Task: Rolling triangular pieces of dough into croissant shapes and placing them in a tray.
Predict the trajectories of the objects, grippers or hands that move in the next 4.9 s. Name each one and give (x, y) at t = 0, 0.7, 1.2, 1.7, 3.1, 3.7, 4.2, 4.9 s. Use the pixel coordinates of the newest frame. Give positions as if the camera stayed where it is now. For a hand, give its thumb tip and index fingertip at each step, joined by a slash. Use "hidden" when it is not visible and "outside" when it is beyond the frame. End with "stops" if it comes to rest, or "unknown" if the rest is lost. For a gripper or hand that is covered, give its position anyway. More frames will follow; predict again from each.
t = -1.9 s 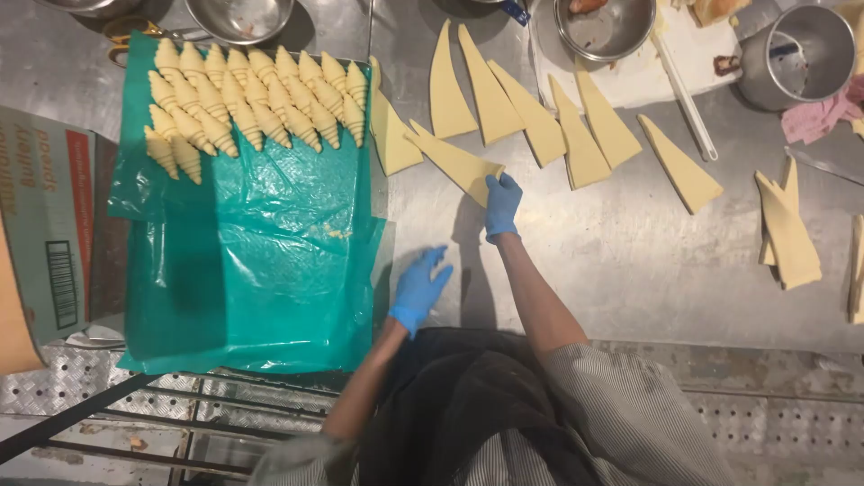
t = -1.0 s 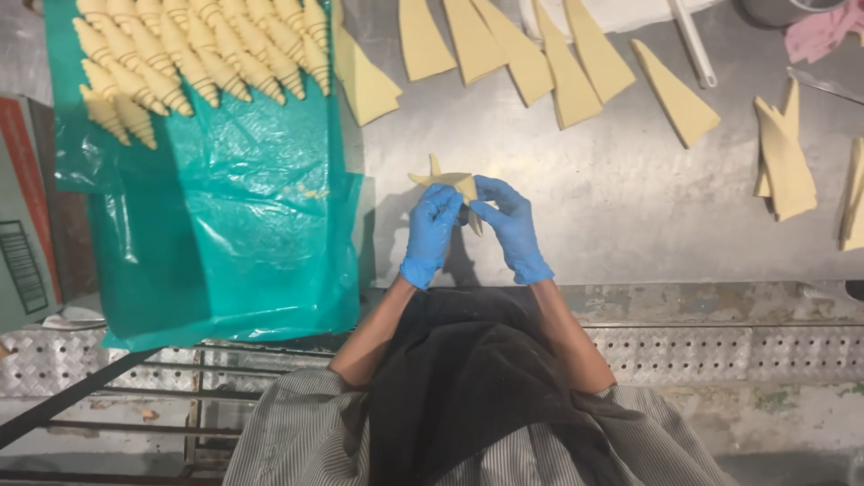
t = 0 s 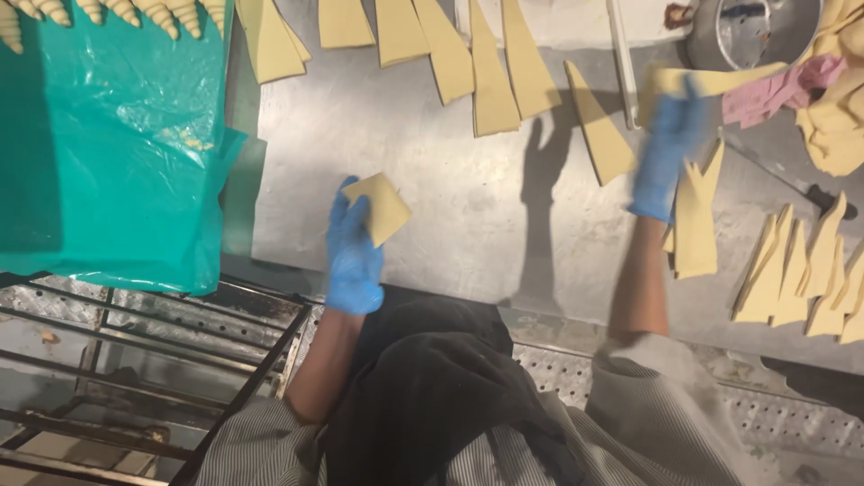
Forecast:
triangular croissant dough piece: (382, 207) (387, 193) (376, 198) (377, 175) (378, 180) (378, 180) (376, 186) (368, 175)
triangular croissant dough piece: (691, 82) (606, 106) stops
left hand: (362, 203)/(358, 182) (374, 224)/(372, 225) (409, 271)/(392, 242) (412, 263)/(392, 218) (382, 260)/(339, 213) (392, 302)/(374, 245) (392, 300)/(382, 244) (392, 290)/(378, 229)
right hand: (665, 100)/(687, 78) (387, 138)/(371, 137) (370, 157)/(362, 161) (367, 88)/(357, 96) (401, 205)/(404, 173) (394, 289)/(397, 249) (381, 283)/(386, 240) (376, 273)/(382, 228)

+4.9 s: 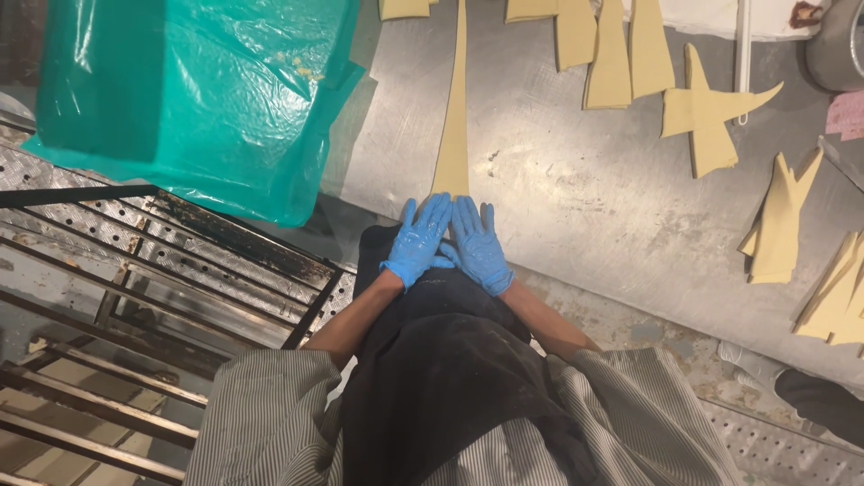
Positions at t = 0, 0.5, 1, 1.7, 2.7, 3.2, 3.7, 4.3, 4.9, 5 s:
triangular croissant dough piece: (454, 146) (452, 142) (451, 141) (452, 155) (450, 144) (448, 145) (467, 180) (533, 263) (557, 240) (537, 227)
left hand: (451, 264)/(451, 202) (453, 253)/(450, 190) (457, 237)/(451, 186) (446, 202)/(446, 188) (445, 195)/(448, 181) (444, 180)/(460, 151) (441, 182)/(455, 163) (516, 267)/(536, 226) (539, 254)/(561, 215) (532, 250)/(546, 198)
right hand: (440, 245)/(456, 201) (443, 229)/(455, 189) (452, 217)/(458, 182) (451, 215)/(453, 192) (452, 200)/(450, 179) (456, 184)/(479, 139) (463, 193)/(451, 119) (563, 291)/(570, 177) (576, 267)/(575, 160) (558, 254)/(547, 147)

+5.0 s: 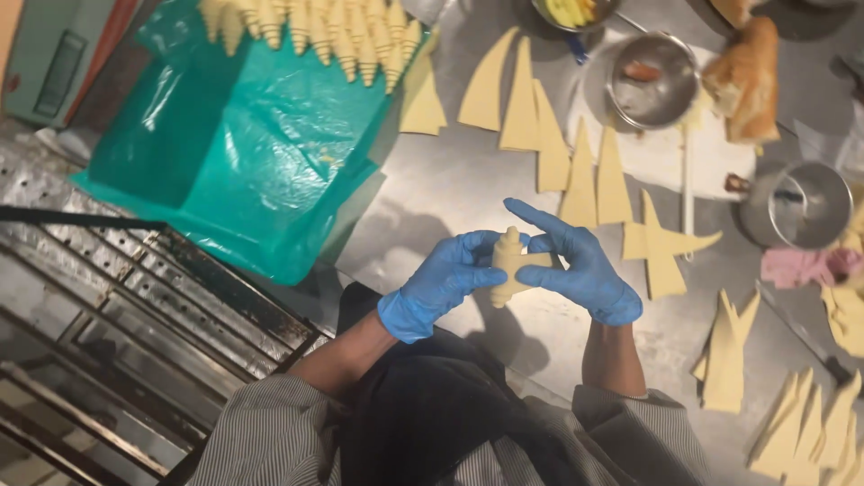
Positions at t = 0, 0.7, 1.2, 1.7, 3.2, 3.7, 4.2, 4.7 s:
triangular croissant dough piece: (508, 266) (463, 241) (466, 242) (482, 249) (491, 252) stops
left hand: (502, 278)/(514, 242) (448, 257)/(460, 221) (457, 257)/(472, 228) (472, 260)/(493, 232) (482, 266)/(495, 237) (482, 261)/(498, 232) stops
right hand: (520, 279)/(513, 203) (477, 251)/(471, 181) (482, 255)/(476, 187) (495, 260)/(497, 193) (504, 260)/(510, 196) (507, 255)/(515, 194) stops

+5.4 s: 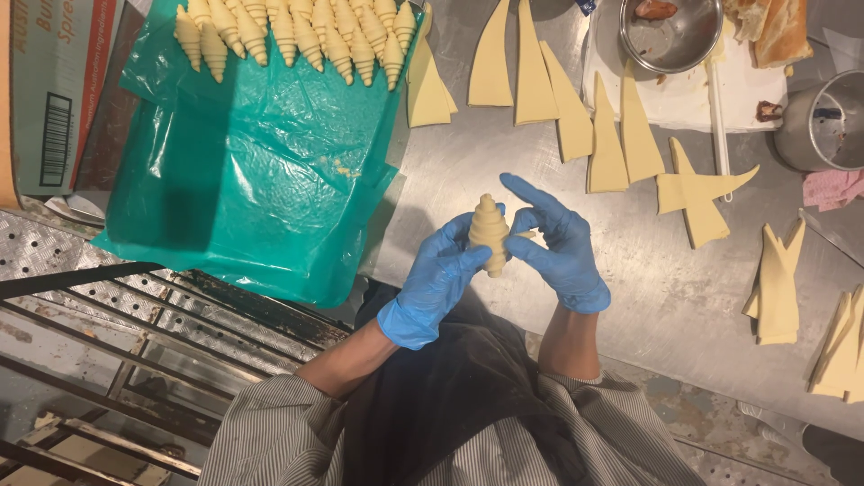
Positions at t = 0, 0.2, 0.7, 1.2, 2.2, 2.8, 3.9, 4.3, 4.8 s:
triangular croissant dough piece: (489, 235) (487, 232) (446, 226) (263, 95) (263, 63) stops
triangular croissant dough piece: (697, 189) (697, 189) (697, 189) (697, 189) (697, 189) (712, 188) (481, 231) (489, 229) (472, 238)
left hand: (484, 254)/(492, 217) (473, 247)/(480, 213) (425, 243)/(447, 208) (271, 98)/(263, 95) (363, 169)/(340, 146) (482, 257)/(482, 253) (463, 245)/(468, 245) (467, 242)/(481, 230) (484, 310)/(479, 270)
right hand: (504, 245)/(510, 180) (502, 239)/(509, 177) (444, 218)/(438, 139) (382, 152)/(378, 132) (594, 185)/(616, 174) (666, 206)/(716, 193) (518, 256)/(510, 253) (502, 185)/(486, 183) (473, 200)/(463, 202)

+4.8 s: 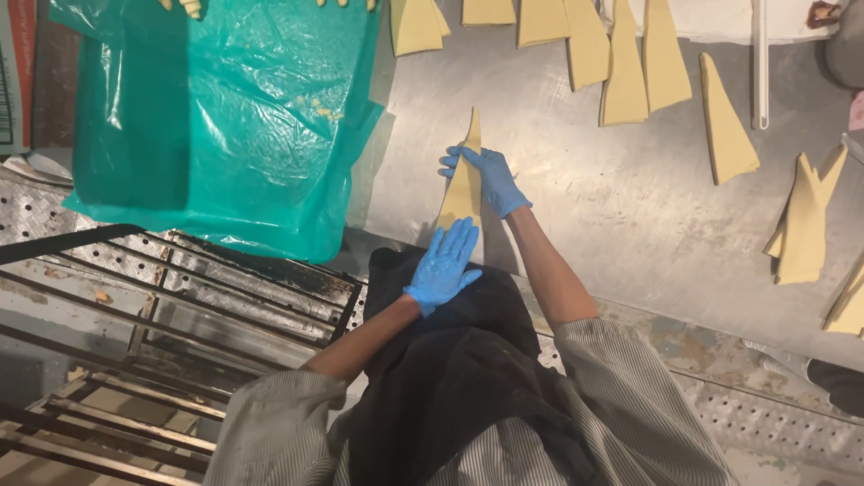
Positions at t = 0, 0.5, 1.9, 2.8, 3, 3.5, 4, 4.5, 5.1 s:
triangular croissant dough piece: (463, 192) (466, 180) (471, 160) (468, 157) (468, 157) (461, 161) (462, 159) stops
left hand: (477, 271)/(472, 229) (486, 270)/(475, 221) (487, 255)/(475, 210) (463, 264)/(439, 203) (461, 279)/(451, 221) (460, 271)/(456, 210) (461, 269)/(457, 207) (459, 264)/(458, 205) (461, 258)/(458, 197)
right hand: (464, 148)/(453, 150) (473, 104)/(460, 108) outside (478, 248)/(501, 212) (462, 259)/(470, 221) (450, 252)/(462, 211) (449, 246)/(462, 205) (451, 243)/(465, 202) (454, 234)/(465, 195)

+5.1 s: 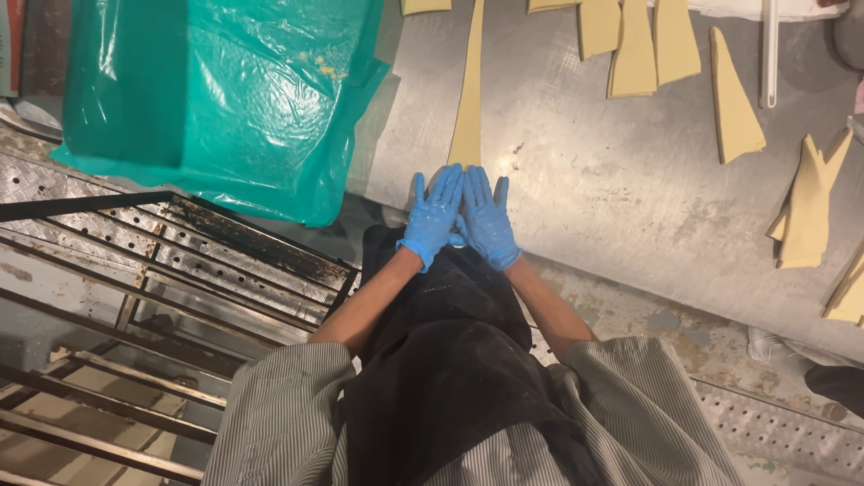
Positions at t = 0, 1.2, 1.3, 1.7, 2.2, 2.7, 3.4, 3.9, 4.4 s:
triangular croissant dough piece: (467, 130) (468, 133) (468, 132) (471, 131) (470, 130) (471, 129) (479, 137) (438, 184) (417, 208)
left hand: (461, 239)/(460, 176) (459, 185)/(463, 173) (459, 183)/(465, 172) (463, 177)/(467, 167) (465, 177)/(470, 161) (464, 172)/(472, 150) (473, 152)/(474, 125) (411, 194)/(424, 165) (412, 230)/(412, 189)
right hand: (455, 214)/(468, 173) (471, 187)/(473, 171) (471, 187)/(473, 169) (472, 184)/(476, 164) (473, 180)/(474, 159) (475, 176)/(475, 154) (469, 167)/(495, 85) (436, 213)/(391, 130) (415, 248)/(355, 159)

